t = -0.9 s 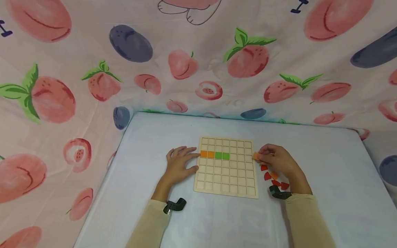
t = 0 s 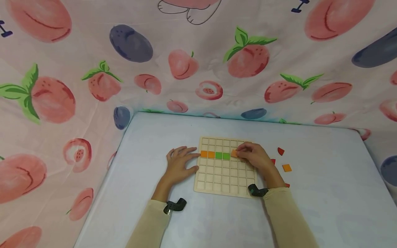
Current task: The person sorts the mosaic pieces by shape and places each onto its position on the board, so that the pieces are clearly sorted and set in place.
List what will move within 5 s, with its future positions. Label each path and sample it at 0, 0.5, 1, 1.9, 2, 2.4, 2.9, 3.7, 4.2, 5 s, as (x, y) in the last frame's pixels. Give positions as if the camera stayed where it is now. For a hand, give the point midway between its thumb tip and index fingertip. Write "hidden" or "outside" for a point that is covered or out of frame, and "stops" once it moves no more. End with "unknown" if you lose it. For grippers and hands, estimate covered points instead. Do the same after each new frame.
bright orange square tile: (287, 168) (287, 168) (287, 168) (287, 168) (287, 168) (287, 168) (287, 168) (287, 167) (285, 167) (266, 162)
right hand: (237, 151) (237, 153) (236, 155) (237, 158) (237, 158) (241, 157) (272, 157) (286, 168) (283, 168) (266, 163)

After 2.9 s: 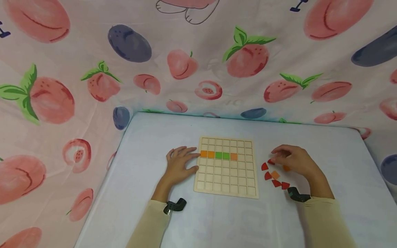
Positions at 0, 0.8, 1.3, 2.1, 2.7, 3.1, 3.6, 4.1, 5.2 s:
bright orange square tile: (286, 168) (287, 167) (285, 166) (266, 162) (251, 159) (245, 158) (241, 157) stops
right hand: (272, 156) (286, 168) (283, 167) (266, 163) (251, 161) (244, 159) (240, 158) (241, 158) (244, 157)

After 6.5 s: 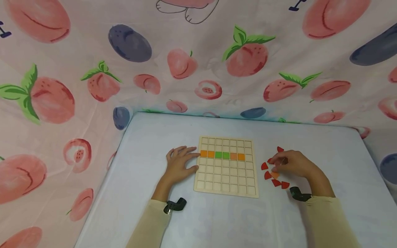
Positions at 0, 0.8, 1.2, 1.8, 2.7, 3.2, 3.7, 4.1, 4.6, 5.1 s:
light orange square tile: (275, 175) (272, 171) (271, 165) (261, 157) (249, 155) stops
right hand: (271, 167) (274, 169) (274, 164) (265, 156) (252, 155) (253, 155) (252, 156) stops

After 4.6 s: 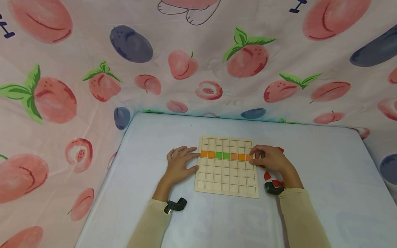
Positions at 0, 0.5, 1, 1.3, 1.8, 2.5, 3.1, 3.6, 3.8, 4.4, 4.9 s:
red quarter-circle tile: (281, 150) (281, 150) (281, 150) (281, 150) (280, 149) (277, 149) (252, 154) (230, 157) (225, 157) (208, 160) (203, 160)
right hand: (251, 158) (251, 159) (264, 152) (280, 147) (281, 150) (274, 150) (254, 153) (233, 156) (227, 155) (211, 156) (206, 157)

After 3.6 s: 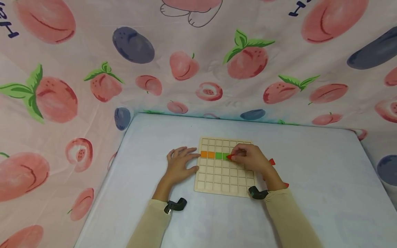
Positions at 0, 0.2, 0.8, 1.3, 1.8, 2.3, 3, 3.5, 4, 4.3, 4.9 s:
red quarter-circle tile: (230, 157) (225, 157) (208, 160) (203, 161) stops
right hand: (232, 156) (227, 156) (211, 157) (206, 158) (205, 159) (206, 159) (205, 160) (205, 161) (207, 161) (218, 156) (252, 154)

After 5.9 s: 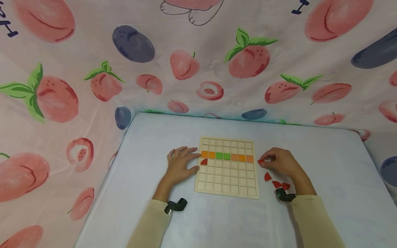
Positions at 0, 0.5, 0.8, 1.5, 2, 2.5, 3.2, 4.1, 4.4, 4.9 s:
red quarter-circle tile: (261, 162) (262, 158) (255, 155) (230, 157) (216, 157) (213, 160) stops
right hand: (261, 162) (260, 158) (253, 155) (231, 154) (219, 156) (215, 157) (214, 160) (215, 162) (215, 162) (226, 159)

